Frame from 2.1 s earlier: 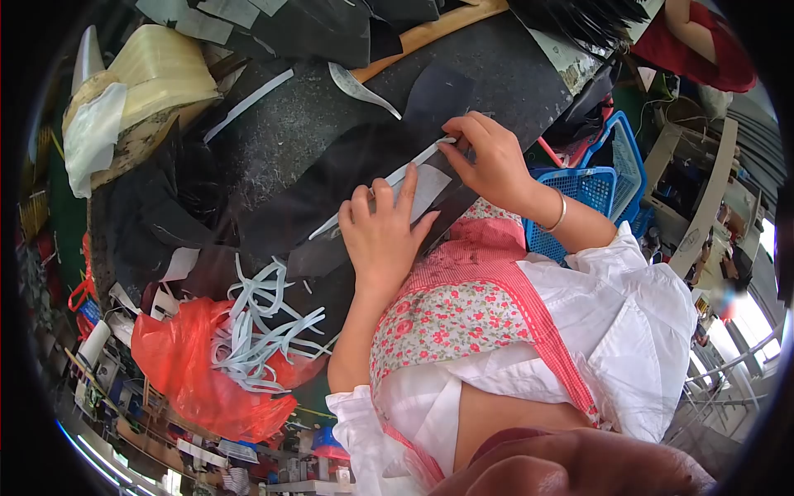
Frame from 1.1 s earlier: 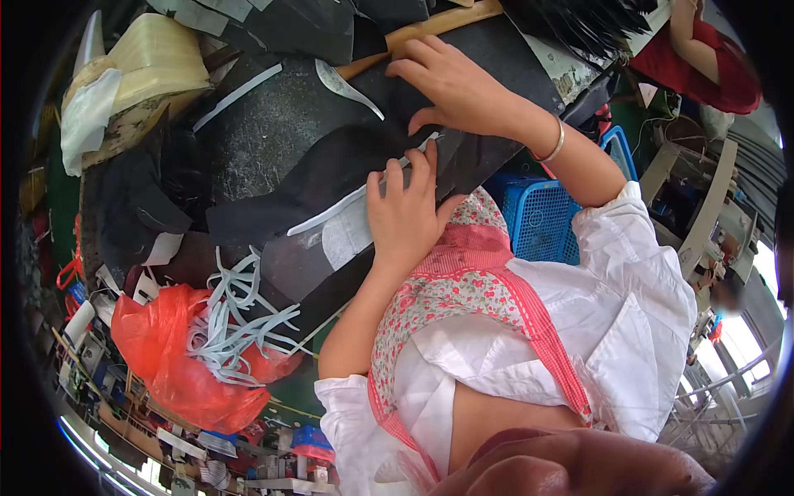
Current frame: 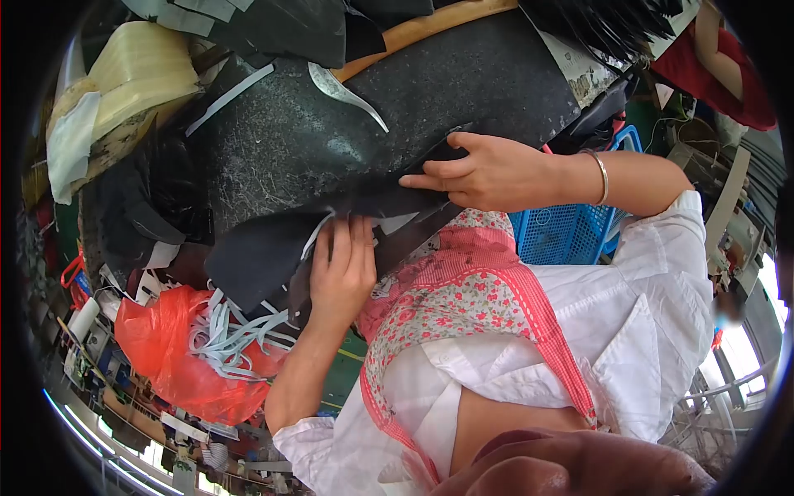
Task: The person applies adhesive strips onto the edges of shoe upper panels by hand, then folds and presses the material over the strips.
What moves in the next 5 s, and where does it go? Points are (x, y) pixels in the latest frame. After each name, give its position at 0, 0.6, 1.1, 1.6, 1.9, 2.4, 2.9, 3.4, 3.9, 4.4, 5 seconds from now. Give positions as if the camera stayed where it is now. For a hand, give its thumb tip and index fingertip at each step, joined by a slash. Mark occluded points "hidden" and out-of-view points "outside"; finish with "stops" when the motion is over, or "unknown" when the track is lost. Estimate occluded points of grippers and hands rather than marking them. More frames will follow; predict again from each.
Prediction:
black shoe upper panel: (354, 213) (349, 209) (363, 216) (352, 226) (366, 228) (367, 234) (366, 238) (351, 249) (368, 214) (374, 236) (369, 241)
pale blue adhesive strip: (325, 223) (343, 228) (334, 240) hidden hidden hidden hidden hidden hidden hidden hidden
left hand: (361, 249)/(358, 219) (368, 248)/(361, 223) (382, 254)/(360, 234) (315, 257)/(302, 272) (324, 264)/(302, 258) (314, 272)/(286, 263) (306, 274)/(286, 261) (327, 307)/(306, 301) (404, 241)/(371, 224) (394, 256)/(373, 255) (374, 255)/(367, 249)
right hand: (470, 199)/(466, 186) (430, 215)/(414, 192) (433, 224)/(420, 211) (386, 250)/(375, 227) (400, 246)/(392, 235) (399, 257)/(391, 243) (367, 277)/(357, 266) (361, 267)/(336, 262) (396, 213)/(381, 215) (401, 237)/(393, 235) (415, 251)/(401, 239)

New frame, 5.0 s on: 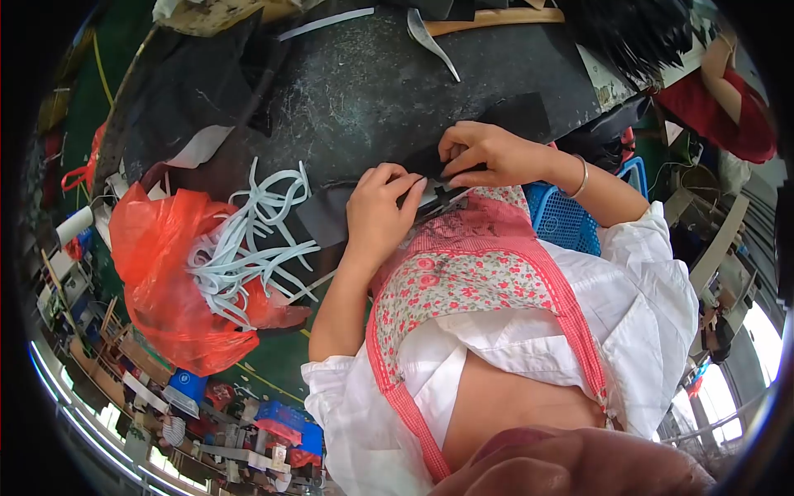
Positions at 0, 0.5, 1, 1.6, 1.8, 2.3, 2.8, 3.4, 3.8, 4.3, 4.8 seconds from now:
black shoe upper panel: (419, 171) (426, 171) (427, 169) (435, 167) (440, 167) (619, 63) outside hidden hidden hidden hidden
black shoe upper panel: (189, 112) (189, 112) (189, 112) (189, 112) (189, 112) (189, 112) (189, 112) (190, 122) (374, 122) (371, 162) (398, 168)
left hand: (421, 185)/(414, 181) (432, 220)/(434, 189) (420, 209)/(431, 186) (420, 209)/(427, 188) (420, 207)/(427, 186) (494, 194)/(502, 186) (408, 493)/outside (193, 180)/(166, 156) (403, 171)/(391, 154) (333, 231)/(297, 229) (209, 242)/(197, 245)
right hand: (460, 187)/(449, 175) (474, 201)/(446, 184) (475, 194)/(447, 186) (494, 177)/(465, 160) (518, 167)/(491, 126) (566, 88)/(560, 70) (646, 4)/(648, 1) outside (396, 210)/(368, 170) (420, 216)/(392, 197) (433, 186)/(402, 190)

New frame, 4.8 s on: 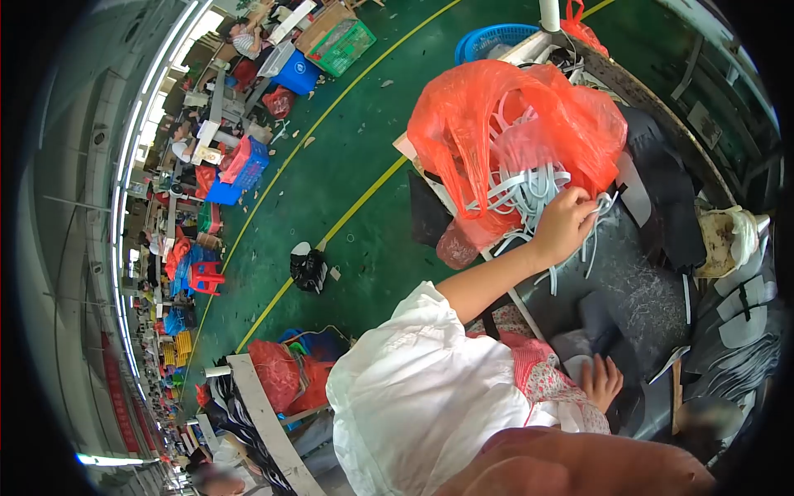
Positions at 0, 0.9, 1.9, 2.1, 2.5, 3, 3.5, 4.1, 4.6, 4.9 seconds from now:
black shoe upper panel: (598, 353) (598, 364) (598, 364) (598, 364) (598, 364) (598, 364) (598, 364) (605, 367) stops
pale blue adhesive strip: (598, 211) (645, 280) (643, 341) (650, 336) (642, 292) (647, 294) (662, 369) (586, 352) (597, 367) (601, 369)
pale blue adhesive strip: hidden (644, 275) (641, 303) (643, 289) (632, 262) (638, 254) (629, 204) hidden hidden hidden
left hand: (594, 217)/(595, 206) (646, 297)/(648, 254) (637, 274)/(639, 270) (636, 256)/(638, 250) (632, 289)/(634, 263) (639, 236)/(640, 239) (611, 261)/(618, 238) (563, 349)/(573, 343) (566, 359)/(588, 341) (563, 363)/(587, 346)
right hand: (586, 379)/(591, 361) (637, 299)/(638, 292) (647, 368)/(645, 368) (652, 359)/(655, 359) (630, 313)/(636, 303) (659, 321)/(655, 327) (664, 377)/(660, 375) (591, 360)/(592, 360) (608, 390)/(612, 388) (615, 394)/(620, 391)

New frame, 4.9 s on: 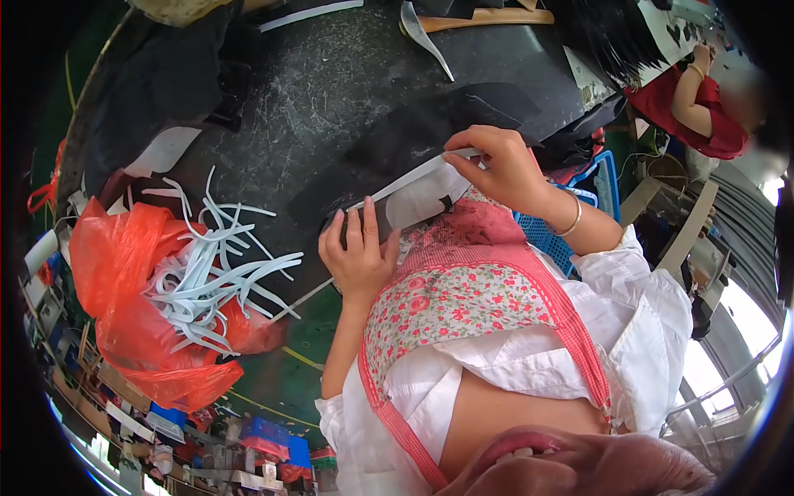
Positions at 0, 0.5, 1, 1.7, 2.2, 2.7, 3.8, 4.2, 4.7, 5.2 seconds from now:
black shoe upper panel: (409, 167) (418, 156) (430, 153) (424, 152) (399, 151) (372, 168) (377, 160) (378, 169) (399, 176) (392, 189)
pale blue adhesive strip: (407, 179) (412, 173) (433, 162) (426, 167) (405, 167) (382, 180) (381, 181) (372, 182) (364, 204) (370, 214)
left hand: (393, 229)/(370, 201) (449, 205)/(427, 170) (458, 194)/(454, 154) (443, 200)/(439, 196) (415, 211)/(409, 209) (455, 194)/(438, 160) (477, 185)/(455, 139) (470, 181)/(452, 135) (463, 185)/(444, 165) (471, 181)/(444, 159)
right hand: (452, 161)/(450, 147) (449, 161)/(456, 144) (486, 137)/(494, 126) (481, 128)/(497, 122) (464, 132)/(476, 129) (452, 135)/(459, 131) (427, 126)/(436, 97) (434, 133)/(448, 107) (490, 186)/(496, 172) (501, 185)/(501, 171)

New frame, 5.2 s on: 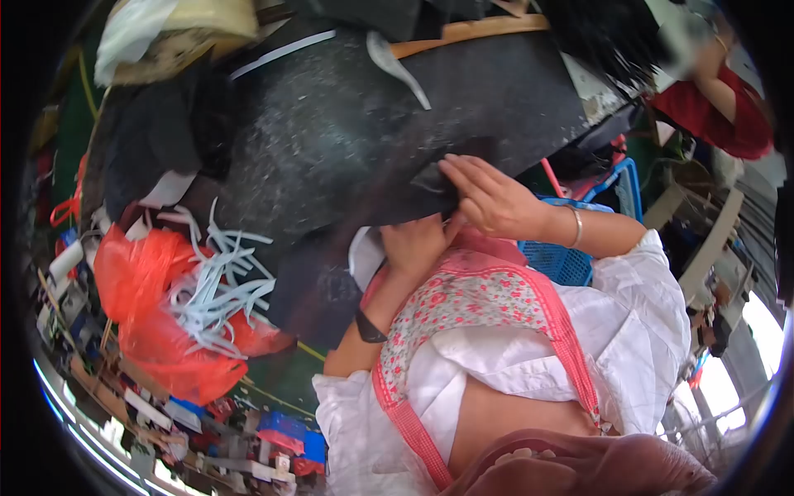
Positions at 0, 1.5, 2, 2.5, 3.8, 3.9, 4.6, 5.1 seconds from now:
black shoe upper panel: (378, 217) (366, 216) (371, 219) (378, 215) (379, 240) (373, 244) (373, 233) (370, 231)
pale blue adhesive strip: (357, 242) (354, 235) (340, 243) (342, 241) hidden hidden hidden hidden
left hand: (460, 208)/(432, 185) (384, 250)/(377, 233) (399, 262)/(374, 232) (345, 267)/(330, 259) (308, 271)/(301, 258) stops
right hand: (488, 213)/(485, 201) (416, 226)/(418, 209) (424, 231)/(413, 221) (425, 242)/(423, 227) (383, 265)/(374, 253) (384, 270)/(375, 260) (376, 267)/(375, 258) (377, 265)/(375, 258)

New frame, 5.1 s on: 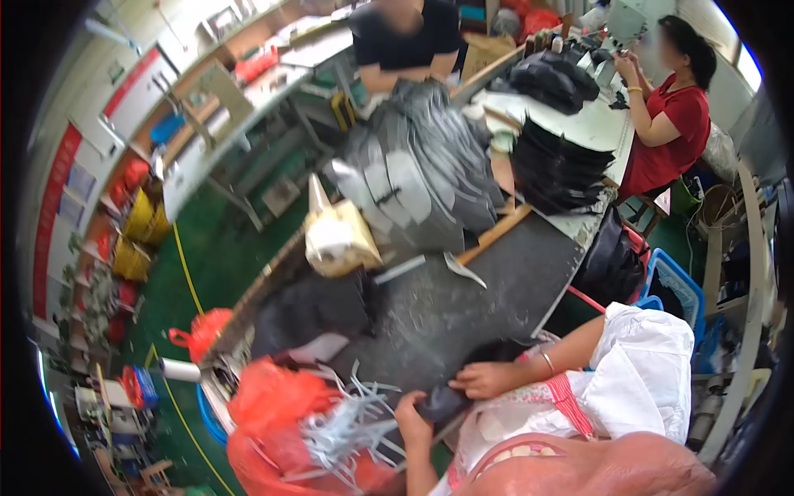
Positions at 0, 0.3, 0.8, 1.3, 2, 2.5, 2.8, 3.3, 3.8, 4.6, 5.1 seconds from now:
black shoe upper panel: (469, 372) (468, 374) (469, 373) (474, 364) (480, 354) (479, 356) (479, 356) (480, 358) (484, 355) (482, 349) (499, 297)
left hand: (427, 407)/(423, 396) (426, 409)/(421, 395) (424, 403)/(416, 389) (471, 391)/(454, 381) (488, 377)/(469, 362) (492, 378)/(473, 362) (495, 388)/(482, 364) (499, 394)/(492, 369) (481, 382)/(478, 365) (481, 377)/(479, 372) (472, 362)/(472, 362)
right hand: (478, 396)/(476, 389) (482, 392)/(476, 386) (476, 396)/(474, 389) (485, 392)/(474, 384) (509, 355)/(497, 347) (504, 356)/(500, 350) (499, 358)/(495, 354) (499, 362)/(496, 358) (513, 365)/(496, 359) (517, 377)/(486, 344) (510, 311)/(512, 301)

